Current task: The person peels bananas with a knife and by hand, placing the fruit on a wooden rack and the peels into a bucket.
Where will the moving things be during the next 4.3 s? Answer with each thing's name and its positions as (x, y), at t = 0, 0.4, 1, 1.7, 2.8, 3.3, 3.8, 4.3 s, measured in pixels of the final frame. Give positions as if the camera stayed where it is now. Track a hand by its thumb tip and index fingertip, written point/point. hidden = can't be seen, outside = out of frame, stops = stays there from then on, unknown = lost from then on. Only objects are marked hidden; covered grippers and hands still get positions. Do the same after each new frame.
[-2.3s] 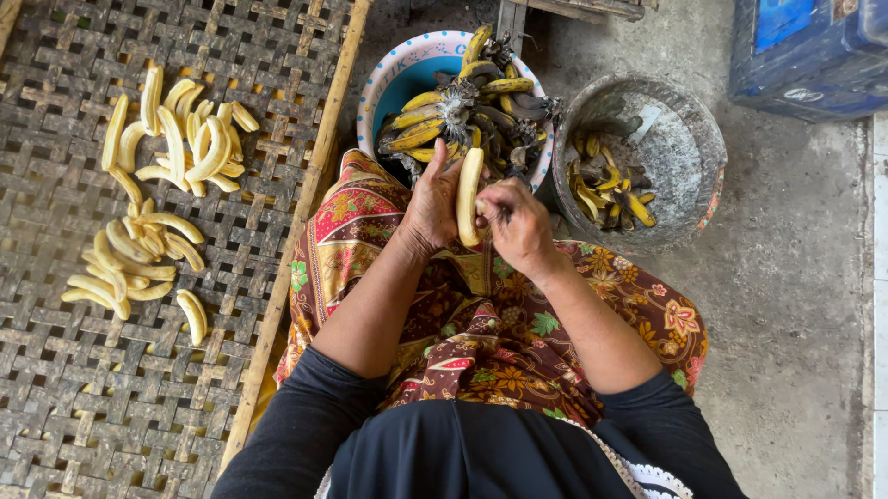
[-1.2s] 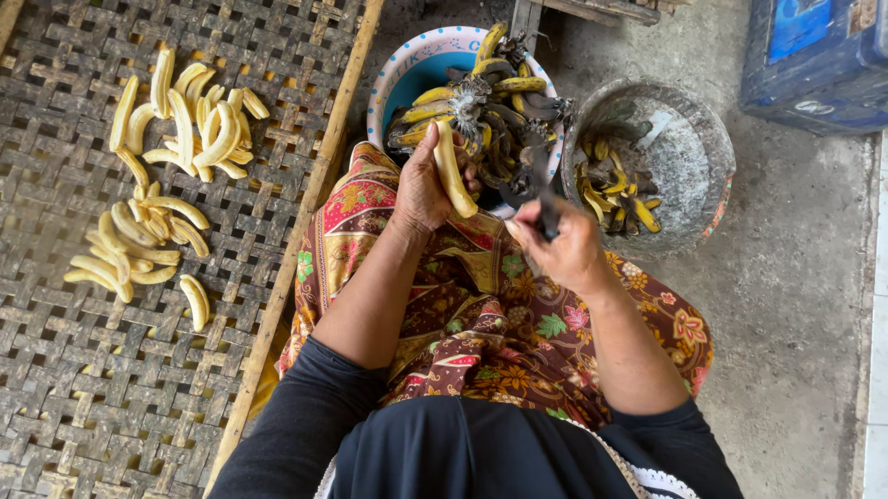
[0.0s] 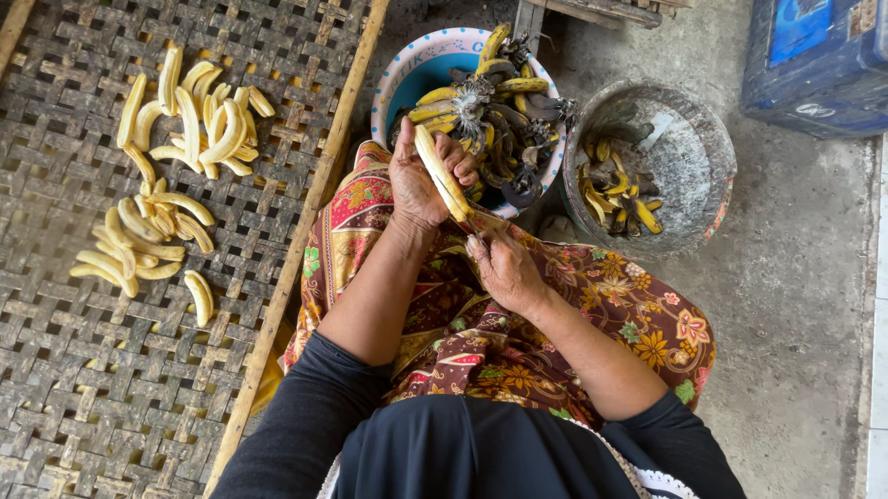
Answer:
knife with dark handle: (476, 229) (475, 235) hidden hidden hidden hidden (495, 126) hidden
peeled banana: (441, 173) (449, 176) (461, 182) (471, 197) (213, 102) (154, 65) stops
left hand: (397, 116)/(435, 157) (409, 120)/(445, 161) (424, 134)/(446, 137) (441, 146)/(456, 155) (276, 95)/(282, 89) (391, 106)/(397, 110) (470, 181)/(455, 174) (450, 177)/(447, 165)
right hand: (474, 242)/(476, 244) (472, 228)/(473, 222) (474, 223)/(477, 219) (475, 214)/(466, 193) (493, 158)/(501, 153) (471, 155)/(488, 155) (480, 148)/(478, 149) (494, 176)/(502, 178)

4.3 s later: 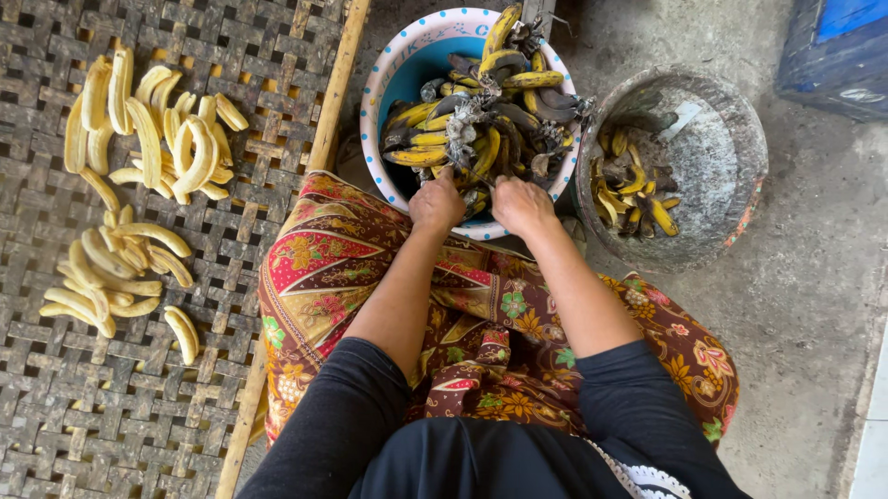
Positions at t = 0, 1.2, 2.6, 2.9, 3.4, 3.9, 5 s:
knife with dark handle: hidden hidden (629, 161) (637, 172) (647, 185) hidden (632, 176)
ripe banana: hidden hidden (545, 177) (554, 194) (481, 148) (524, 170) (530, 188)
banana peel strip: hidden hidden hidden hidden (529, 157) (601, 141) (601, 141)
left hand: (449, 192)/(446, 177) (449, 185)/(444, 185) (542, 195)/(549, 162) (542, 210)/(552, 182) (494, 156)/(481, 113) (523, 162)/(522, 152) (543, 209)/(542, 172)
right hand: (497, 193)/(506, 194) (482, 196)/(480, 196) (567, 186)/(564, 165) (572, 199)/(570, 186) (592, 194)/(591, 189) (620, 199)/(612, 203) (572, 210)/(570, 209)

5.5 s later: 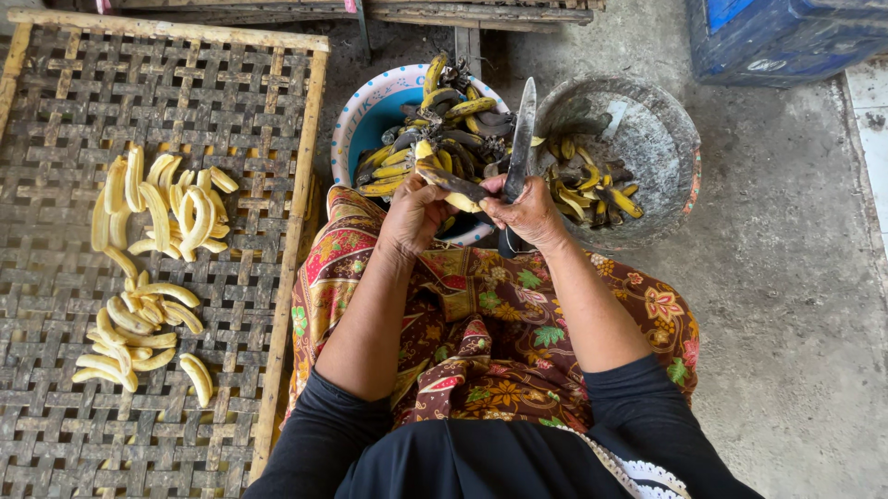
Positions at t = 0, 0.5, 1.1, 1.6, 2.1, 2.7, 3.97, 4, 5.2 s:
knife with dark handle: (519, 155) (562, 145) (458, 212) (448, 228) hidden hidden hidden hidden (460, 259)
ripe banana: (441, 177) (445, 198) (419, 182) (407, 182) (412, 193) (425, 208) (175, 202) stops
banana bunch: (400, 164) (400, 164) (400, 164) (400, 164) (400, 164) (400, 164) (433, 181) (435, 181) (421, 184)
dark banana peel: (461, 184) (488, 180) hidden hidden hidden hidden hidden hidden hidden
left hand: (446, 188)/(444, 161) (453, 221)/(466, 163) (421, 170)/(427, 159) (412, 164)/(414, 166) (376, 157)/(392, 149) (393, 172)/(412, 168) (248, 206)/(234, 206) (258, 203)/(241, 202) (380, 216)/(354, 220)
right hand: (481, 202)/(479, 193) (528, 182)/(523, 168) (465, 245)/(471, 258) (444, 231)/(452, 231) (450, 229)/(453, 230) (440, 219)/(422, 201) (440, 194)/(466, 186) (440, 197)/(469, 187) (442, 223)/(439, 218)

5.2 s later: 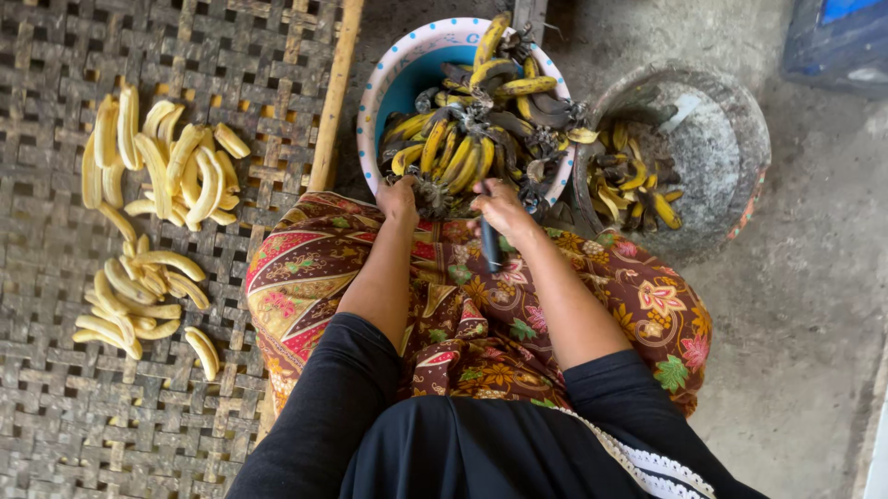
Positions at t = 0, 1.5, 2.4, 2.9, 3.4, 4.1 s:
knife with dark handle: (490, 238) (443, 178) (433, 174) (424, 183) (425, 179) hidden
dark banana stalk: (430, 197) (421, 168) (414, 166) (400, 164) (400, 167) (427, 174)
left hand: (413, 177)/(385, 176) (431, 162)/(426, 153) (411, 153)/(406, 143) (393, 144)/(385, 134) (393, 144)/(387, 136) (397, 158)/(381, 130)
right hand: (477, 199)/(475, 192) (452, 207)/(450, 207) (439, 209)/(433, 207) (425, 211)/(424, 218) (426, 194)/(426, 197) (473, 195)/(456, 170)

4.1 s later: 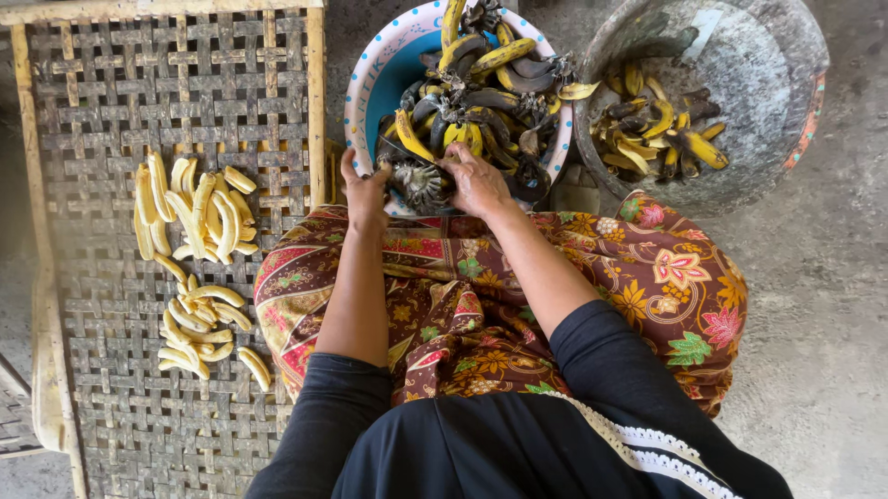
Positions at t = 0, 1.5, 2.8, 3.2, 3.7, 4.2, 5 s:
knife with dark handle: hidden (444, 187) (465, 143) (535, 97) (514, 129) (471, 144) (513, 231)
ripe banana: hidden hidden hidden (455, 174) (441, 174) (424, 143) (443, 212)
dark banana stalk: (413, 180) (409, 155) (406, 154) (488, 123) (643, 125) stops
left hand: (383, 173)/(362, 152) (408, 172)/(397, 155) (404, 161)/(392, 144) (445, 167)/(432, 143) (445, 197)/(459, 184) (402, 141)/(382, 121) (450, 253)/(448, 219)
right hand: (465, 188)/(441, 168) (450, 214)/(458, 223) (452, 170)/(451, 162) (523, 133)/(524, 120) (509, 140)/(514, 135) (477, 147)/(468, 133) (476, 166)/(474, 161)

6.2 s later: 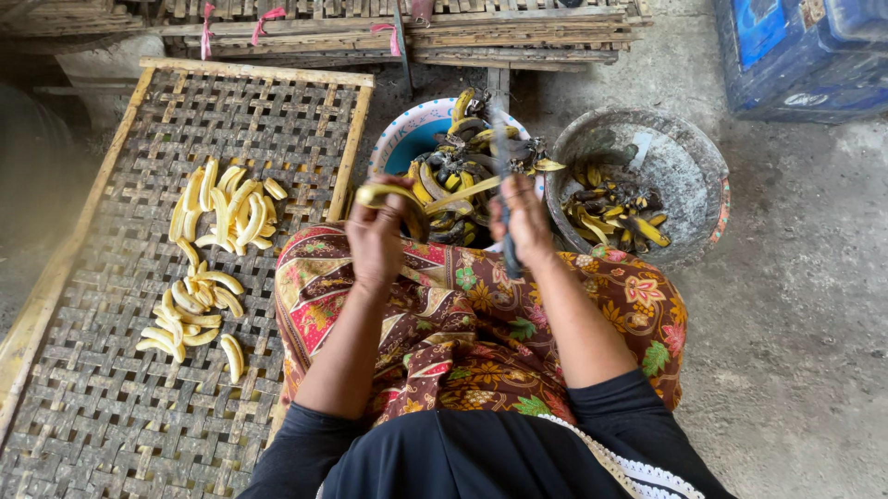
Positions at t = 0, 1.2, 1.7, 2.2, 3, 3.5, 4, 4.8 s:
knife with dark handle: (504, 180) (470, 232) (474, 234) (489, 177) (485, 189) (423, 226) (454, 230) (474, 191)
ripe banana: (393, 198) (428, 212) (427, 218) (429, 218) (425, 229) (407, 229) (409, 227) (424, 254)
banana peel strip: (462, 194) (627, 223) stops
wide banana peel: hidden hidden hidden (452, 213) (450, 230) (416, 212) (422, 221) (446, 235)
left hand: (396, 196)/(398, 184) (447, 219)/(437, 204) (441, 219)/(436, 205) (438, 223)/(432, 194) (440, 223)/(435, 205) (413, 219)/(396, 209) (412, 222)/(399, 204) (407, 210)/(437, 214)
right hand: (508, 181)/(498, 186) (458, 223)/(462, 223) (459, 225)/(462, 228) (473, 213)/(473, 217) (462, 219)/(463, 224) (447, 255)/(456, 234) (455, 248)/(452, 241) (460, 227)/(461, 228)

